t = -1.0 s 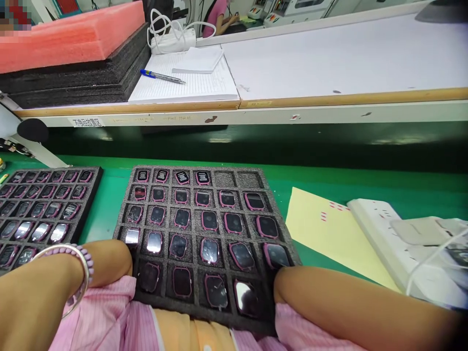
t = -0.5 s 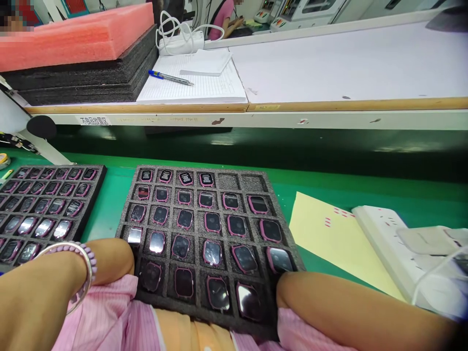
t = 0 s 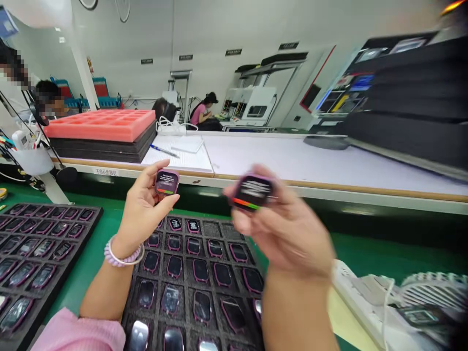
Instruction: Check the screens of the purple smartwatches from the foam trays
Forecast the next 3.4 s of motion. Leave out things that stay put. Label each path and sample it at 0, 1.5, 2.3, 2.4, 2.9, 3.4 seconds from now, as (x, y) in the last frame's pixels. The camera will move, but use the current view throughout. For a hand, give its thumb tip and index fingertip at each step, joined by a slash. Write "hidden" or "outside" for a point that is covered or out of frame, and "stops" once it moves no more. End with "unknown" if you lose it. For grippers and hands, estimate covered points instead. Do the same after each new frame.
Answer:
purple smartwatch: (167, 182) (195, 168) (196, 107) (195, 108) (181, 168) (177, 190)
purple smartwatch: (252, 193) (218, 169) (233, 105) (232, 107) (207, 170) (198, 193)
left hand: (183, 194)/(167, 161) (193, 172)/(196, 150) (206, 127)/(200, 76) (208, 126)/(200, 77) (194, 181)/(185, 148) (188, 195)/(181, 174)
right hand: (245, 202)/(232, 176) (222, 162)/(214, 155) (226, 126)/(226, 82) (225, 128)/(226, 84) (206, 189)/(202, 153) (196, 199)/(193, 178)

